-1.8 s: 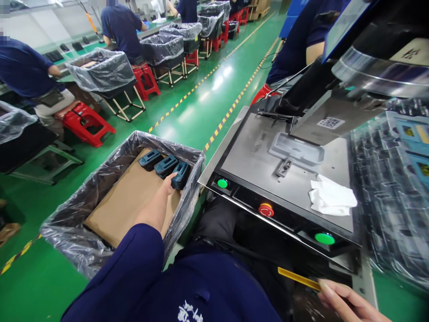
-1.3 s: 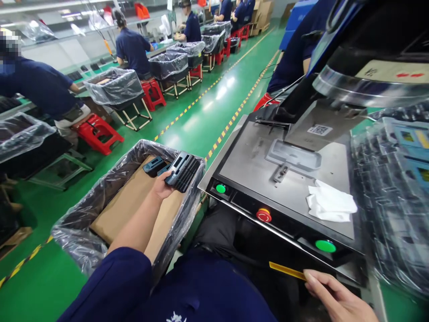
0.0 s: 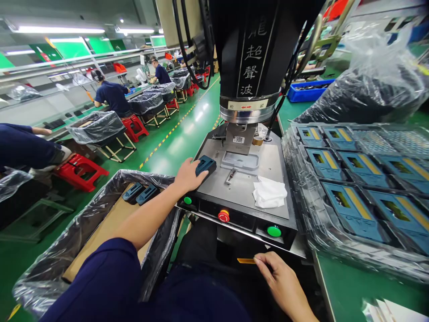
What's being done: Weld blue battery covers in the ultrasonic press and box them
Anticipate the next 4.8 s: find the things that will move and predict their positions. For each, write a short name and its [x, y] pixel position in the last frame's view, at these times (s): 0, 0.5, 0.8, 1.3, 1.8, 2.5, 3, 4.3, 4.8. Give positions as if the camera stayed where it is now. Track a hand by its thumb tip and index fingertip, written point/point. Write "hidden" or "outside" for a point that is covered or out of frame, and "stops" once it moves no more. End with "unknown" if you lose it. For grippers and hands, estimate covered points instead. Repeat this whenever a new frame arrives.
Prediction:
blue battery cover: hidden [198, 158] [212, 211] [217, 244] [217, 251] [224, 249] [219, 243] [241, 159] [238, 157]
yellow plastic strip: [247, 261] [246, 260] [252, 247] [260, 246] [253, 244] [219, 235] [214, 234] [239, 162] [236, 161]
left hand: [207, 174]/[200, 162] [202, 169]/[195, 159] [204, 204]/[217, 201] [213, 231]/[227, 235] [214, 232]/[230, 241] [217, 233]/[234, 243] [213, 226]/[228, 231] [174, 222]/[185, 216] [173, 224]/[183, 218]
right hand: [256, 258]/[254, 262] [256, 257]/[255, 261] [267, 249]/[265, 251] [275, 251]/[275, 249] [270, 249]/[269, 250] [220, 258]/[214, 249] [218, 263]/[223, 239] [249, 167]/[247, 155] [239, 163]/[241, 156]

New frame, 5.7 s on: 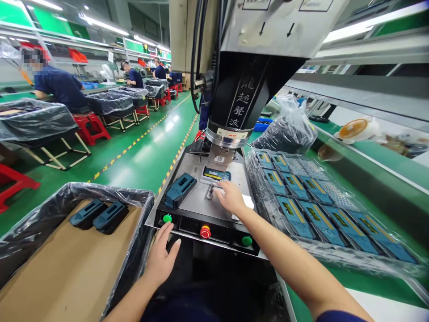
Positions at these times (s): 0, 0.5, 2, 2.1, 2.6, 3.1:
right hand: [214, 190]/[216, 188] [238, 241]/[241, 252] [231, 202]/[232, 204] [227, 191]/[228, 190] [217, 179]/[219, 178] [217, 177]/[218, 179]

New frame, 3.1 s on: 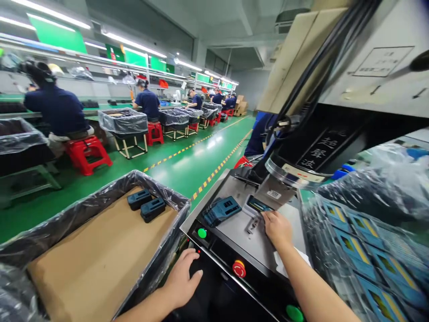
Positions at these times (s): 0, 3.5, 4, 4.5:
blue battery cover: [260, 207] [221, 285] [220, 285] hidden
left hand: [198, 272]/[199, 258] [231, 309]/[217, 276] [221, 274]/[218, 271] [221, 260]/[217, 266]

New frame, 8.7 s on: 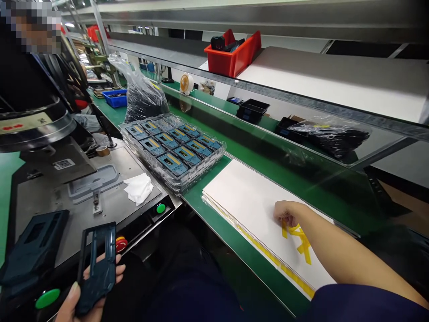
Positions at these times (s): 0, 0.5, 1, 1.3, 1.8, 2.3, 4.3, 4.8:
blue battery cover: hidden [111, 271] [122, 281] [136, 279] [140, 271] [144, 267] hidden hidden
yellow plastic strip: [284, 229] [287, 231] [229, 206] [177, 222] [138, 241] [127, 258] hidden hidden
right hand: [279, 222]/[279, 219] [283, 220]/[280, 216] [230, 198]/[229, 195] [181, 209]/[182, 207] [148, 228]/[147, 223] [147, 273]/[136, 280] unknown

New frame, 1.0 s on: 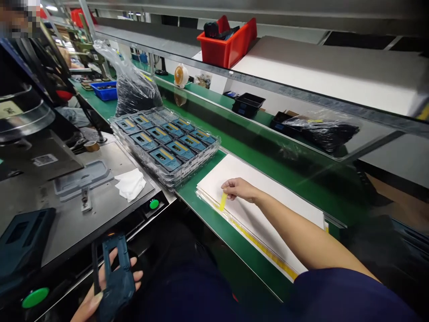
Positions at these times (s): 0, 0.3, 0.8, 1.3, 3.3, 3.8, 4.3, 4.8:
blue battery cover: [114, 276] [129, 273] [134, 265] [138, 261] hidden hidden hidden [102, 175]
yellow plastic strip: [223, 200] [170, 217] [130, 237] [118, 254] hidden hidden hidden [91, 186]
left hand: [103, 278]/[116, 249] [114, 279]/[131, 249] [108, 261]/[132, 244] [118, 256]/[136, 240] unknown
right hand: [225, 192]/[224, 189] [174, 204]/[176, 201] [141, 223]/[140, 218] [140, 267]/[128, 275] unknown

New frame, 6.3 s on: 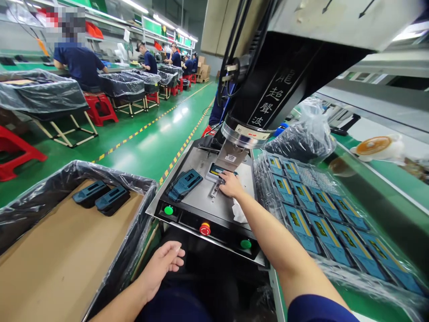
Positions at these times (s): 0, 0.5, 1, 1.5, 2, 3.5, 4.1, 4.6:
blue battery cover: [221, 172] [223, 173] [223, 173] [223, 173] [223, 173] [218, 171] [209, 221] [204, 242]
yellow plastic strip: [216, 174] [219, 175] [219, 175] hidden hidden [217, 173] [206, 229] [203, 250]
left hand: [180, 245]/[182, 247] [172, 231]/[169, 217] [182, 234]/[180, 217] [186, 214]/[183, 201] [191, 194]/[182, 177] [162, 248]/[158, 233] [179, 236]/[177, 225] [192, 239]/[189, 231]
right hand: [222, 185]/[218, 175] [228, 227]/[228, 234] [237, 244]/[236, 247] [239, 246]/[242, 260] [242, 246]/[243, 259] [224, 177]/[224, 178] [220, 238]/[215, 233] [214, 260]/[214, 256]

